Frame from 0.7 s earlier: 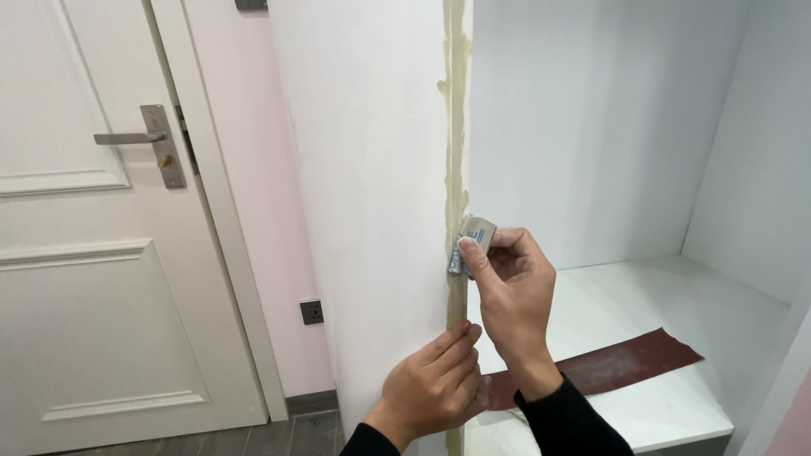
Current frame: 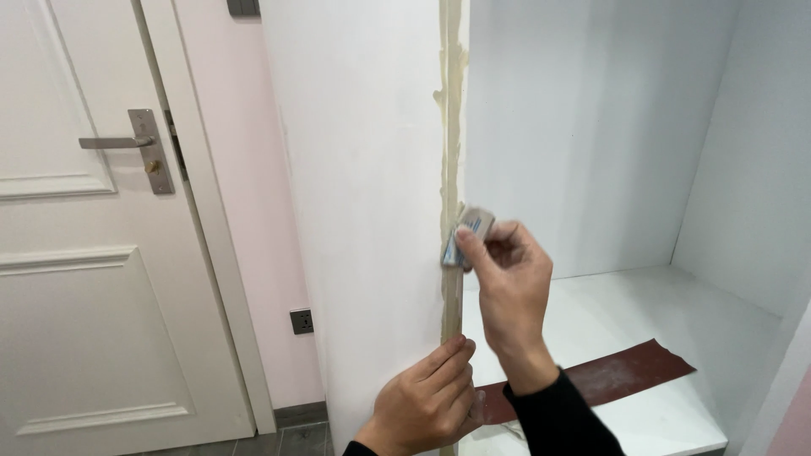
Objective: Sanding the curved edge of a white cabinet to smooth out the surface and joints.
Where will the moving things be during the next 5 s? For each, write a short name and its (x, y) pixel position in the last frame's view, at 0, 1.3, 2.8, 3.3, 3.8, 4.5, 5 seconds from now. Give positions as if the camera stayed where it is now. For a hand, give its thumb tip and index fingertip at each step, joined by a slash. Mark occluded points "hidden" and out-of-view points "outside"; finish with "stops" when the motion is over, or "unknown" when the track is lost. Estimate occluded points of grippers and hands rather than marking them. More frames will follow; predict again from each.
folded gray sandpaper with blue print: (468, 236) (466, 214) (470, 248) (470, 217) (473, 233) (478, 215) (480, 205)
right hand: (462, 229)/(475, 242) (460, 208)/(477, 226) (463, 243)/(485, 261) (467, 211)/(483, 232) (469, 227)/(488, 250) (471, 211)/(485, 227) (473, 209)/(486, 206)

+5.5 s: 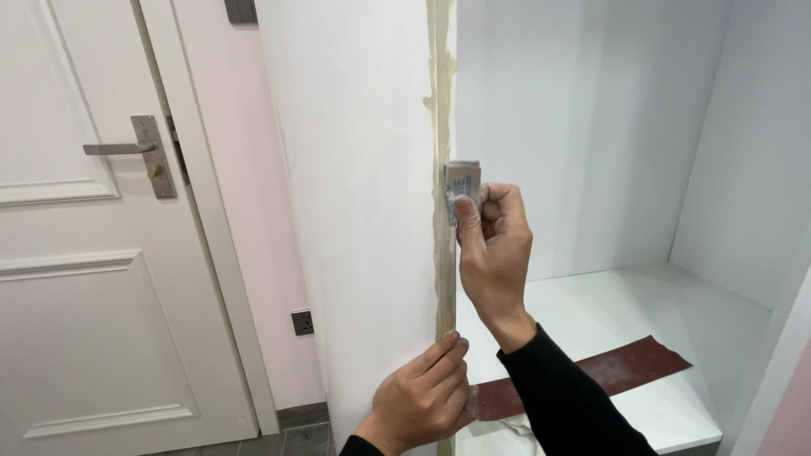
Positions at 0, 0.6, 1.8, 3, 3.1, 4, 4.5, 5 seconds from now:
folded gray sandpaper with blue print: (463, 190) (470, 203) (458, 224) (455, 178) (458, 224) (443, 201) (452, 211) (440, 304)
left hand: (470, 382)/(458, 383) (463, 378)/(456, 378) (463, 382)/(455, 370) (460, 387)/(458, 379) (465, 378)/(453, 385) (469, 391)/(455, 390) (466, 386)/(461, 380) (474, 428)/(464, 421)
right hand: (462, 198)/(470, 207) (463, 209)/(469, 233) (451, 234)/(462, 260) (454, 186)/(471, 219) (454, 235)/(470, 266) (443, 214)/(467, 227) (453, 226)/(482, 249) (447, 320)/(469, 335)

